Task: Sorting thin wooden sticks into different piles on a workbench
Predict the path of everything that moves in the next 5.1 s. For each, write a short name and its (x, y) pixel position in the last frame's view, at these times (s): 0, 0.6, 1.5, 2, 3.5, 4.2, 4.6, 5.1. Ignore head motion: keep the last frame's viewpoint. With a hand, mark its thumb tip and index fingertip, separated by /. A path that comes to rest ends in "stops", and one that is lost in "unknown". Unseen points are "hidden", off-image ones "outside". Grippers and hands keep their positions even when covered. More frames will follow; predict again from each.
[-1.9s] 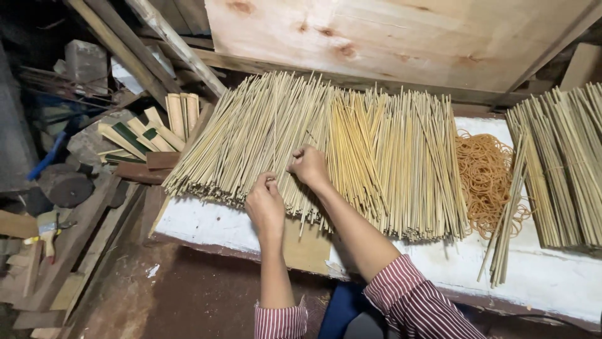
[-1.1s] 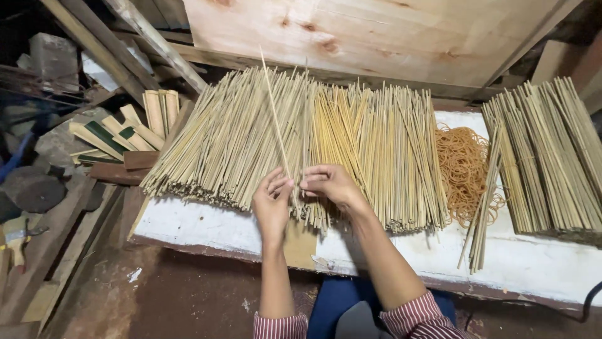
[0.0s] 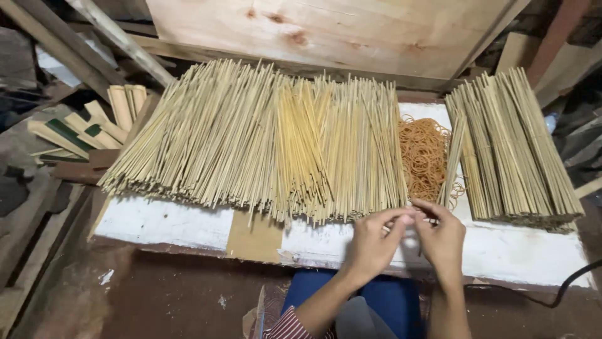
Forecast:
thin pale wooden sticks: hidden hidden hidden hidden hidden (322, 137) (452, 177) (440, 174)
left hand: (408, 219)/(414, 210) (227, 186)/(224, 182) (232, 179)/(230, 174) (285, 196)/(284, 190) (217, 181)/(222, 179) (318, 214)/(319, 196) (431, 254)/(432, 219) (301, 209)/(300, 201)
right hand: (414, 213)/(415, 200) (238, 172)/(246, 177) (239, 166)/(246, 170) (290, 176)/(290, 171) (229, 169)/(232, 170) (318, 200)/(324, 188) (432, 229)/(444, 220) (349, 212)/(351, 201)

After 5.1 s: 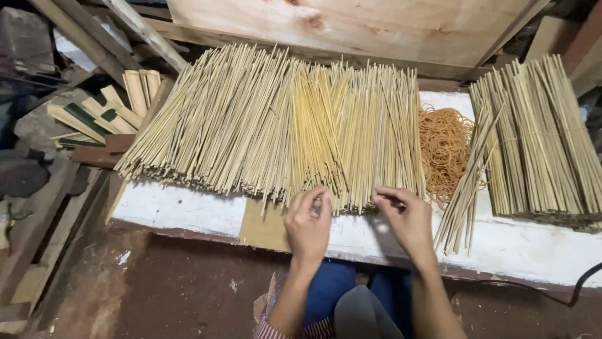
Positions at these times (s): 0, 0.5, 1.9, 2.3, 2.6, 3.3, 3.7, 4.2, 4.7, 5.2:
thin pale wooden sticks: hidden hidden (399, 99) (469, 169) hidden hidden hidden hidden hidden hidden
thin pale wooden sticks: hidden hidden hidden hidden hidden hidden (284, 130) (389, 130) (482, 175) hidden
left hand: (326, 198)/(325, 190) (266, 211)/(252, 199) (383, 222)/(385, 214) (445, 242)/(436, 235) (297, 188)/(292, 184) (260, 187)/(262, 179) (274, 190)/(272, 180) (376, 223)/(368, 203) (460, 247)/(452, 222) (273, 165)/(269, 158)
right hand: (374, 203)/(376, 192) (276, 207)/(272, 191) (379, 209)/(385, 191) (446, 219)/(461, 213) (345, 181)/(345, 175) (277, 173)/(286, 161) (281, 162)/(290, 149) (372, 209)/(374, 197) (457, 224)/(468, 217) (303, 169)/(301, 167)

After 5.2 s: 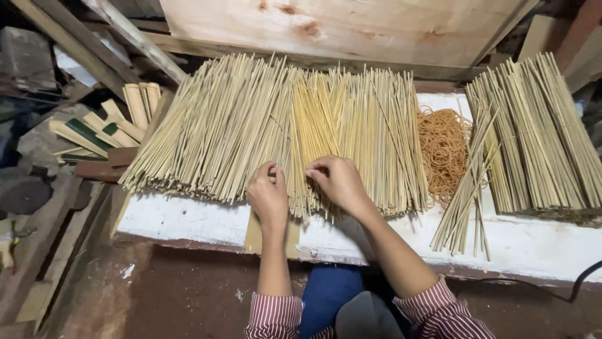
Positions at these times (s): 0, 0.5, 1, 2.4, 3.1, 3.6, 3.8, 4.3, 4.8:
thin pale wooden sticks: hidden hidden hidden hidden hidden (303, 159) (321, 165) (473, 160) hidden
left hand: (279, 173)/(275, 166) (266, 177)/(267, 171) (277, 171)/(276, 169) (396, 210)/(397, 201) (289, 196)/(287, 188) (308, 197)/(301, 184) (334, 213)/(320, 192) (456, 246)/(454, 209) (416, 222)/(417, 204)
right hand: (309, 175)/(307, 174) (287, 151)/(296, 145) (279, 148)/(294, 141) (413, 202)/(416, 191) (306, 202)/(308, 195) (325, 197)/(325, 182) (330, 204)/(328, 192) (455, 226)/(460, 217) (409, 187)/(409, 179)

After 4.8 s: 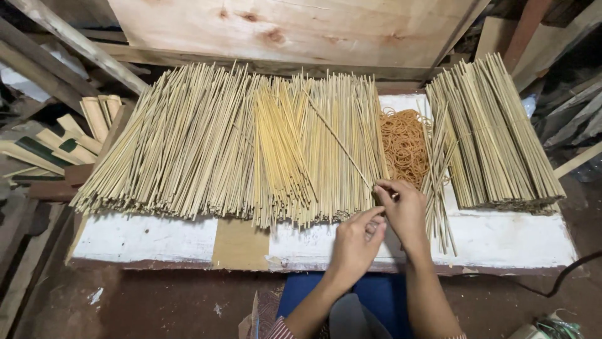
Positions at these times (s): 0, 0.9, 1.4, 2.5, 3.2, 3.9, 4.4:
left hand: (383, 225)/(383, 207) (251, 208)/(252, 202) (259, 204)/(258, 202) (285, 201)/(282, 188) (370, 212)/(372, 204) (237, 202)/(235, 198) (260, 202)/(257, 193)
right hand: (377, 189)/(377, 181) (289, 191)/(284, 171) (271, 192)/(275, 188) (281, 190)/(285, 169) (389, 194)/(399, 186) (275, 210)/(272, 200) (276, 208)/(276, 196)

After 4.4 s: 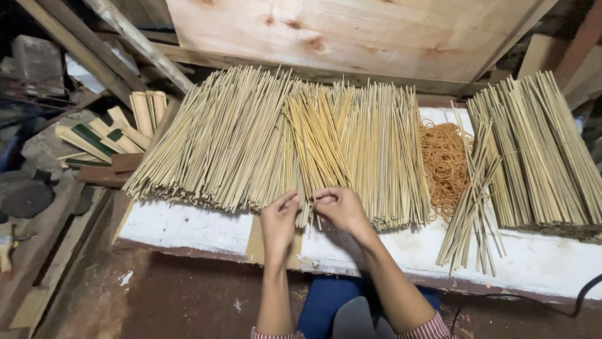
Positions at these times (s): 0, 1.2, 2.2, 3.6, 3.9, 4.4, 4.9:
thin pale wooden sticks: (307, 165) (477, 167) hidden hidden hidden hidden hidden
left hand: (300, 202)/(298, 194) (447, 249)/(450, 223) (315, 176)/(313, 170) (460, 236)/(461, 229) (443, 233)/(448, 221) (328, 202)/(326, 195) (301, 199)/(300, 193)
right hand: (315, 209)/(314, 198) (452, 219)/(460, 214) (321, 177)/(317, 170) (452, 226)/(462, 220) (449, 221)/(453, 211) (338, 204)/(337, 198) (307, 184)/(310, 178)

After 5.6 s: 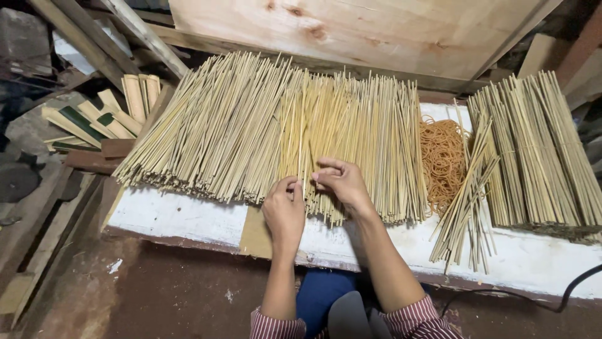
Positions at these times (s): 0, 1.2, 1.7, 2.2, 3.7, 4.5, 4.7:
thin yellow wooden sticks: (303, 141) (473, 183) hidden hidden hidden hidden hidden
thin yellow wooden sticks: hidden hidden hidden hidden hidden (449, 181) (470, 186)
left hand: (301, 188)/(299, 184) (438, 239)/(445, 226) (303, 213)/(300, 202) (303, 207)/(302, 199) (304, 208)/(301, 194) (433, 243)/(434, 224) (445, 247)/(449, 226)
right hand: (311, 180)/(318, 163) (439, 217)/(456, 206) (307, 194)/(315, 174) (328, 192)/(333, 171) (311, 192)/(319, 180) (429, 227)/(439, 215) (449, 227)/(459, 219)

